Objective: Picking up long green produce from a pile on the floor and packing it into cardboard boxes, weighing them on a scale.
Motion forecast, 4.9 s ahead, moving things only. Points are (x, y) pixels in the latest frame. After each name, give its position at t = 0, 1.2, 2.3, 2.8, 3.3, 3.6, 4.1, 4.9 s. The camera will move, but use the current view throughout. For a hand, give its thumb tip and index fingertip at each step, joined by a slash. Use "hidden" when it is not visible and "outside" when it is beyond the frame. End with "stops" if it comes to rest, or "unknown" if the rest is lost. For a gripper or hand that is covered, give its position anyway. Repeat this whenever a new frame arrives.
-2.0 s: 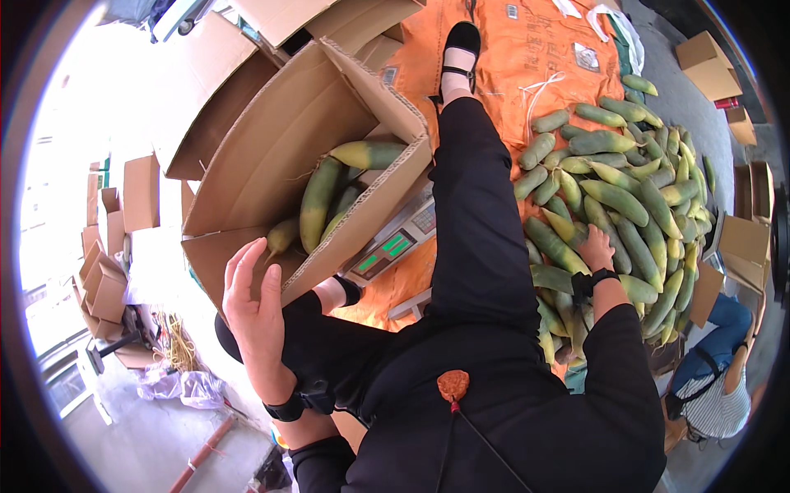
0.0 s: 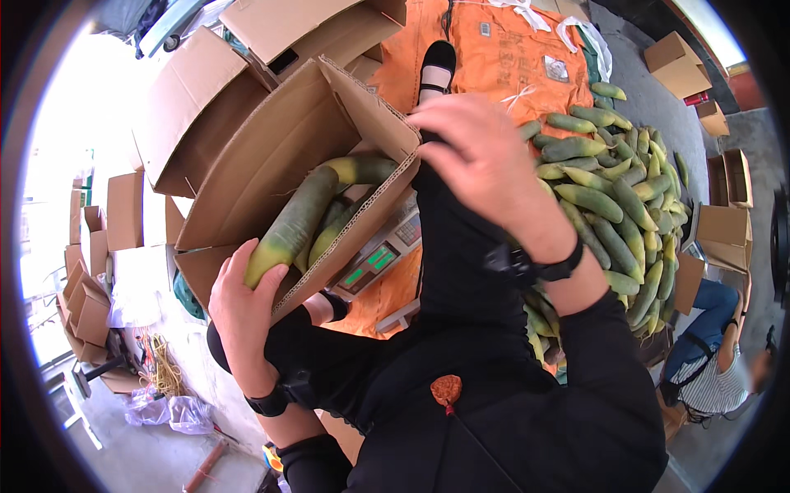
long green radish: (294, 226) (314, 213) stops
long green radish: hidden (549, 289) (384, 125) (288, 231) (342, 212) stops
long green radish: hidden hidden hidden hidden hidden hidden (573, 223) (569, 207)
left hand: (276, 269)/(250, 242) (260, 276)/(249, 258) (262, 270)/(205, 223) (272, 268)/(246, 236) (262, 262)/(248, 236) (255, 278)/(244, 258) (251, 281)/(245, 270) (268, 267)/(259, 258)
right hand: (419, 158)/(412, 134) (529, 282)/(525, 265) (436, 122)/(404, 75) (339, 213)/(315, 186) (526, 233)/(525, 228) (531, 264)/(530, 262) (586, 227)/(593, 210) (568, 227)/(582, 220)

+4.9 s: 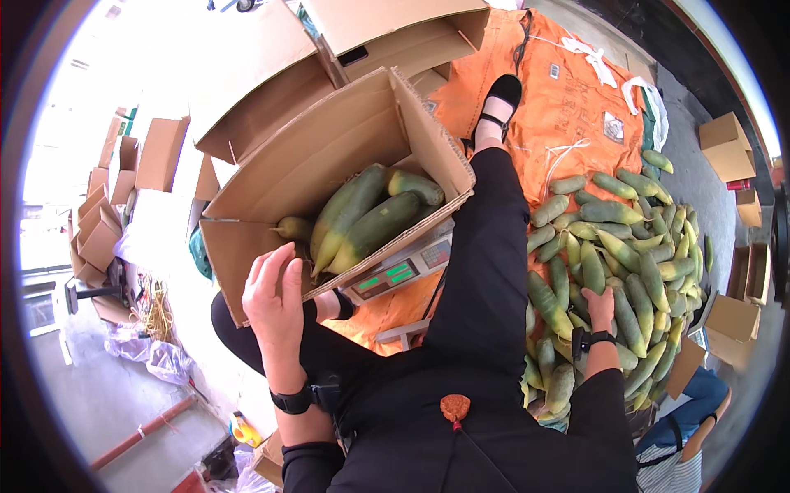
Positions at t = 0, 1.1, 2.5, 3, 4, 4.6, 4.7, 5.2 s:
long green radish: (592, 269) (364, 235) (318, 208) stops
long green radish: hidden hidden hidden (551, 324) (262, 166) (334, 187) (343, 189) (355, 202)
left hand: (293, 261)/(287, 249) (318, 284)/(293, 214) (273, 277)/(264, 256) (278, 275)/(267, 254) (304, 245)/(254, 185) (309, 237)/(301, 181) (314, 233)/(309, 180) (264, 257)/(261, 230)
right hand: (586, 288)/(601, 285) (377, 280)/(369, 211) (549, 333)/(566, 315) (545, 313)/(547, 316) (321, 287)/(326, 203) (548, 221)/(545, 208) (548, 224)/(544, 212) (547, 228)/(542, 217)

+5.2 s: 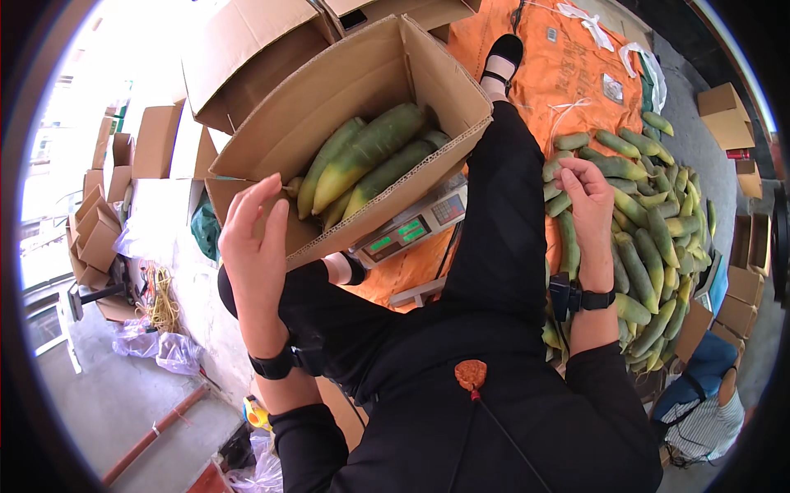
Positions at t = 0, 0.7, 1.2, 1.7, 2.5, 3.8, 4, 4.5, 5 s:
open cardboard box: (351, 142) (351, 142) (351, 142) (330, 148) (340, 151) (188, 200) (190, 258) (295, 392) (353, 422)
left hand: (279, 204)/(276, 176) (299, 226)/(297, 210) (322, 226)/(315, 213) (349, 237)/(331, 233) (266, 218)/(250, 223) (161, 288)/(174, 291) (195, 348)/(206, 356) (348, 445)/(355, 453) (396, 468)/(403, 474)
right hand: (565, 171)/(559, 162) (559, 176)/(555, 165) (522, 120)/(520, 102) (460, 113)/(468, 71) (464, 78)/(484, 80) (232, 71)/(260, 52) (186, 153)/(201, 132) (265, 341)/(270, 337) (324, 399)/(329, 389)

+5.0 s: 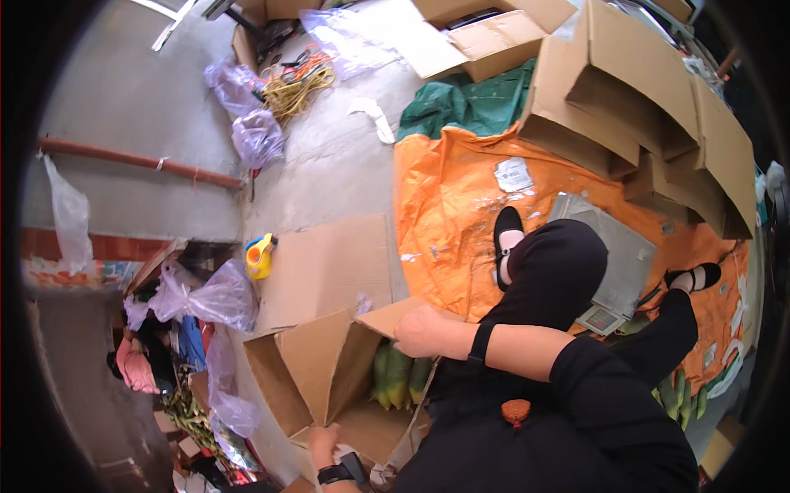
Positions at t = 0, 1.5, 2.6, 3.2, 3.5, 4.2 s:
open cardboard box: (281, 376) (699, 147) (731, 307) (728, 276) (719, 265) (725, 313)
left hand: (337, 429)/(336, 437) (572, 157)/(584, 133) (660, 316)/(664, 308) (641, 301)/(648, 282) (642, 305)/(647, 287) (635, 289)/(634, 283)
right hand: (399, 346)/(410, 342) (673, 311)/(666, 314) (688, 337)/(705, 329) (697, 327)/(711, 319) (694, 328)/(698, 318) (696, 325)/(696, 326)

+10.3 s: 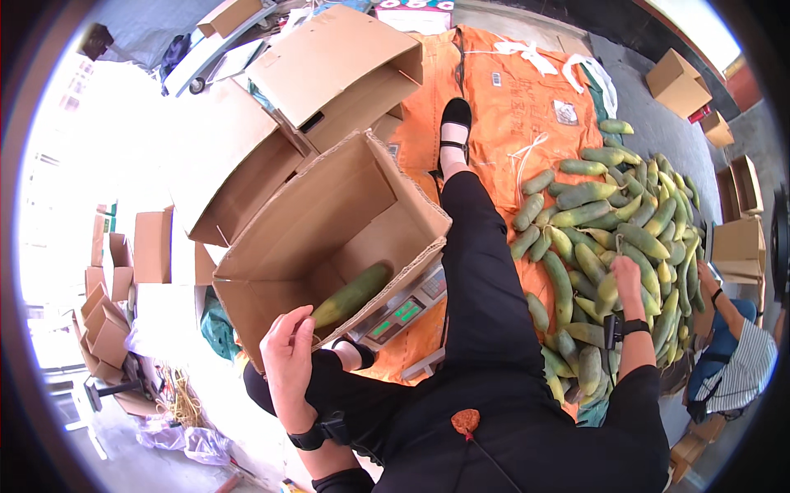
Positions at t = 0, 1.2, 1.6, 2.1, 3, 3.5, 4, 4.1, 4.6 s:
long green radish: (607, 292) hidden (374, 279) (331, 315) (351, 295) stops
long green radish: hidden hidden hidden (593, 280) (593, 280) (576, 279) (588, 261) (593, 250) (421, 243)
left hand: (306, 320)/(306, 310) (207, 326)/(207, 282) (285, 288)/(302, 288) (295, 306)/(300, 311) (290, 322)/(290, 310) (293, 323)/(292, 311) (302, 322)/(301, 312) (302, 322)/(301, 311) (278, 322)/(276, 300)
right hand: (612, 266)/(610, 269) (236, 317)/(250, 313) (317, 309)/(324, 307) (347, 300)/(349, 296) (480, 240)/(479, 235) (565, 307)/(565, 308) (616, 238)/(608, 258) (623, 221)/(614, 244) (421, 174)/(406, 232)

